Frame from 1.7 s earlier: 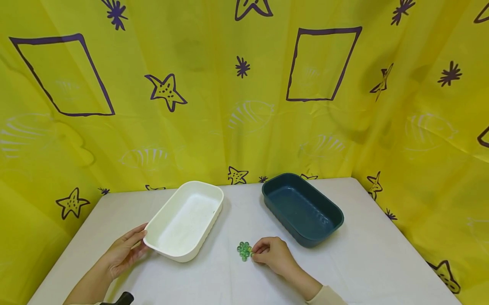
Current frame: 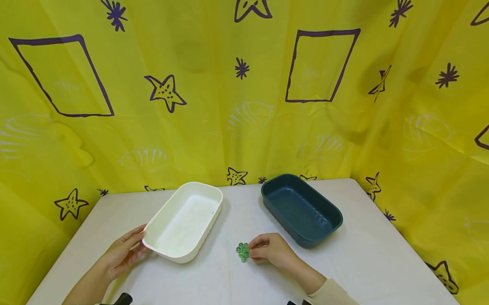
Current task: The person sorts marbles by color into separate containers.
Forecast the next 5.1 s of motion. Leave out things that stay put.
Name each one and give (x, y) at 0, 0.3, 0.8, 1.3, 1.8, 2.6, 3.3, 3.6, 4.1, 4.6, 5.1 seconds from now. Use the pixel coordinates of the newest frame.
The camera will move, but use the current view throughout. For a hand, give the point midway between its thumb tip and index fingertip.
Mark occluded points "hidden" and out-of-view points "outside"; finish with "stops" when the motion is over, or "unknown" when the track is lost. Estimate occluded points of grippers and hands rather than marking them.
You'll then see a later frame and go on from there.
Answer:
green glass marble: (249, 249) (245, 246) (241, 243) (235, 241) (227, 237) (211, 228) (197, 227) (192, 226) (190, 223) (187, 222) (183, 221)
right hand: (252, 252) (249, 250) (244, 247) (239, 242) (232, 238) (215, 230) (201, 226) (197, 225) (194, 222) (190, 221) (185, 222)

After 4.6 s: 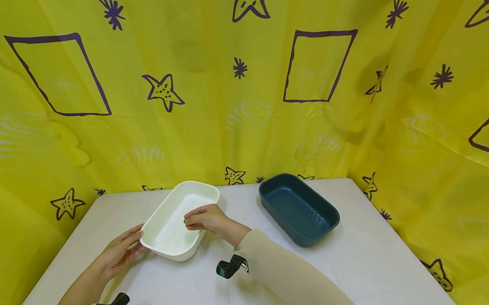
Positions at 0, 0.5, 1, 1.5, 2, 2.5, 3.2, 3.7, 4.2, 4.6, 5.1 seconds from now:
green glass marble: (185, 221) (180, 221) (176, 224) (186, 248) stops
right hand: (188, 221) (183, 222) (178, 225) (177, 226) (191, 214) (230, 215) (251, 244) (250, 249) stops

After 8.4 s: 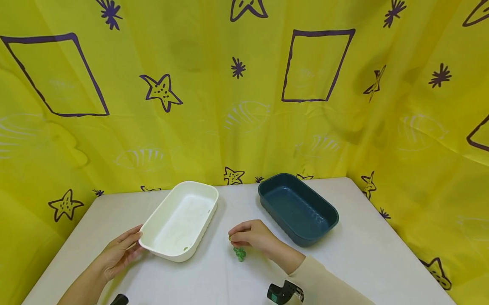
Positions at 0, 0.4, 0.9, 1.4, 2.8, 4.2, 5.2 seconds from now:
green glass marble: (230, 237) (223, 232) (210, 231) (200, 227) (168, 231) (196, 199) (196, 199)
right hand: (233, 237) (227, 233) (213, 231) (204, 229) (172, 235) (178, 233) (228, 225)

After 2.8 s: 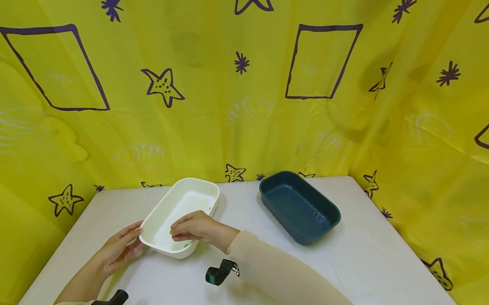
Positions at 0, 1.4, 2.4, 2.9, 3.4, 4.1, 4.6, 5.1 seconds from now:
green glass marble: (171, 231) (199, 198) (199, 198) (199, 198) (199, 198) hidden hidden hidden
right hand: (173, 232) (178, 230) (230, 223) (250, 212) (272, 198) (305, 185) (330, 186) (343, 197)

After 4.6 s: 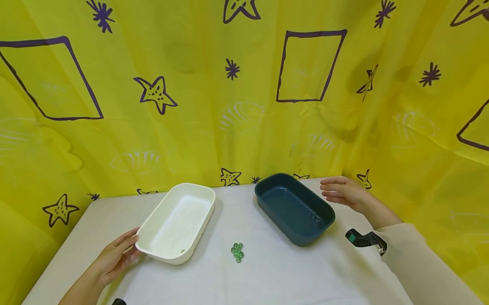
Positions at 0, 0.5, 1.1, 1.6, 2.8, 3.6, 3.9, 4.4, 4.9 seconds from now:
left hand: (141, 234) (141, 233) (141, 233) (141, 234) (168, 235) (230, 249) (234, 247) (236, 250) (237, 252)
right hand: (323, 186) (336, 196) (334, 209) stops

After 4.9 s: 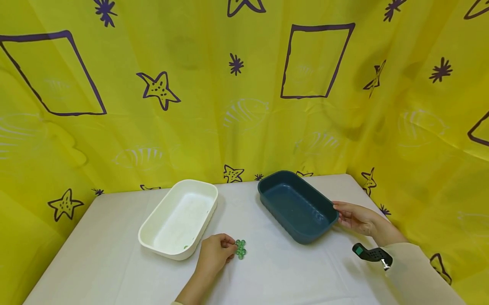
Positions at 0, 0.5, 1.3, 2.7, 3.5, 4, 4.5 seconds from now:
green glass marble: (236, 247) (236, 247) (236, 246) (239, 235) stops
left hand: (239, 249) (240, 248) (238, 249) (235, 239) (241, 233) stops

